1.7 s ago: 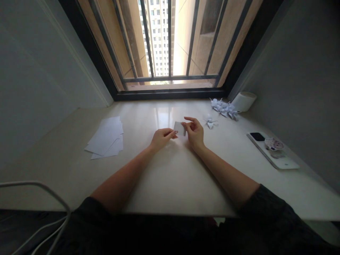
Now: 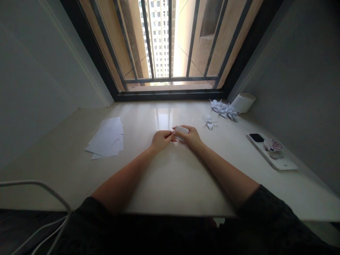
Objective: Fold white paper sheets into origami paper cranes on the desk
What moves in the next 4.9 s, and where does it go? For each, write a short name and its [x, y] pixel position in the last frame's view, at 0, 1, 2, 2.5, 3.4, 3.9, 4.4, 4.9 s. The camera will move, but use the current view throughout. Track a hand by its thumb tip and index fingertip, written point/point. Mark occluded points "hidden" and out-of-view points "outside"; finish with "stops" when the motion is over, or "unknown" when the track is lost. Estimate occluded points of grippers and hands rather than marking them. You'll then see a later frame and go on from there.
small folded white paper square: [181, 131] [182, 136] [173, 132] [174, 131] [176, 129] [176, 127] stops
left hand: [176, 134]/[176, 139] [179, 136]/[177, 142] [171, 126]/[172, 129] [173, 129]/[174, 124] [176, 133]/[176, 126] [173, 128]/[174, 130] stops
right hand: [175, 132]/[174, 130] [181, 125]/[178, 130] [175, 135]/[174, 129] [178, 133]/[177, 127] [181, 129]/[178, 128] [179, 131]/[179, 130] stops

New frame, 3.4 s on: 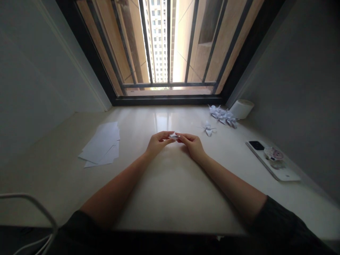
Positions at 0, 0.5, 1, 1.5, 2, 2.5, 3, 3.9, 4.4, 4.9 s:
left hand: [174, 140]/[174, 133] [171, 135]/[171, 137] [172, 136]/[170, 136] [171, 135]/[170, 136] [171, 135]/[169, 136] [171, 136]/[169, 135] [171, 135]/[170, 136] [172, 136]/[169, 136] [171, 136]/[164, 134] [174, 138]/[168, 133]
right hand: [179, 137]/[176, 134] [177, 139]/[176, 137] [178, 138]/[178, 136] [178, 139]/[179, 135] [177, 140]/[177, 136] [177, 139]/[178, 136] [177, 139]/[178, 137] [177, 139]/[178, 135] [177, 139]/[178, 134] [175, 141]/[183, 135]

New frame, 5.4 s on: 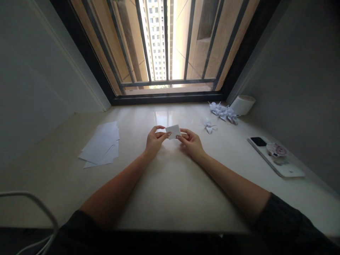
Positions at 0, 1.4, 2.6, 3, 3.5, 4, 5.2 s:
left hand: [171, 133]/[164, 129] [169, 132]/[169, 126] [167, 133]/[170, 130] [169, 134]/[171, 131] stops
right hand: [177, 136]/[177, 131] [175, 138]/[175, 129] [175, 140]/[174, 131] [175, 141]/[174, 133] [174, 141]/[174, 134] [177, 135]/[176, 137] [177, 136]/[176, 134]

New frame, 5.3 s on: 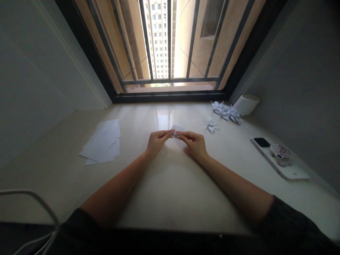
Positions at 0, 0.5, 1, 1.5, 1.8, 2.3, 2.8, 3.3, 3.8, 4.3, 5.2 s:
left hand: [174, 133]/[174, 130] [175, 136]/[174, 131] [174, 135]/[174, 130] [174, 134]/[172, 129] [173, 133]/[172, 129] [173, 133]/[173, 129] [172, 132]/[171, 130] [174, 134]/[171, 134] [175, 135]/[170, 133] [176, 136]/[174, 137] [177, 138]/[179, 137]
right hand: [179, 136]/[177, 133] [179, 135]/[177, 133] [178, 135]/[178, 133] [178, 135]/[178, 133] [179, 134]/[179, 134] [179, 135]/[182, 133] [180, 135]/[182, 133] [178, 136]/[180, 133] [179, 135]/[180, 133] [180, 135]/[185, 134] [184, 131]/[189, 132]

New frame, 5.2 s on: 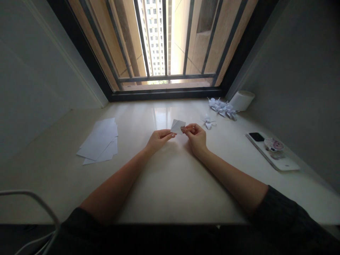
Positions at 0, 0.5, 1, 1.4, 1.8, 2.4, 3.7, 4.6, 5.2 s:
left hand: [176, 135]/[177, 134] [173, 131]/[173, 132] [173, 131]/[173, 132] [173, 131]/[173, 132] [174, 134]/[174, 134] [175, 134]/[176, 134] [173, 130]/[173, 133] [171, 128]/[174, 134] [172, 131]/[171, 125]
right hand: [182, 128]/[187, 129] [181, 129]/[186, 129] [181, 129]/[185, 130] [180, 130]/[182, 130] [179, 129]/[179, 132] [177, 133]/[183, 126] [174, 135]/[176, 134] [180, 130]/[180, 137] [177, 133]/[178, 123]

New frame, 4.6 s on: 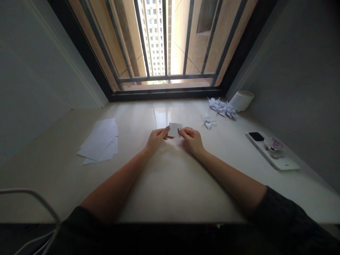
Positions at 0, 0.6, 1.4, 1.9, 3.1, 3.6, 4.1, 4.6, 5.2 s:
left hand: [170, 127]/[174, 133] [172, 131]/[171, 125] [173, 132]/[173, 128] [172, 132]/[171, 128] [173, 132]/[171, 130] [175, 135]/[169, 126] [174, 133]/[170, 127] [171, 128]/[173, 129] [174, 132]/[175, 136]
right hand: [179, 130]/[180, 137] [177, 133]/[178, 122] [177, 132]/[176, 130] [177, 131]/[177, 133] [178, 130]/[182, 129] [178, 132]/[185, 133] [178, 131]/[184, 133] [181, 129]/[186, 128] [176, 134]/[183, 126]

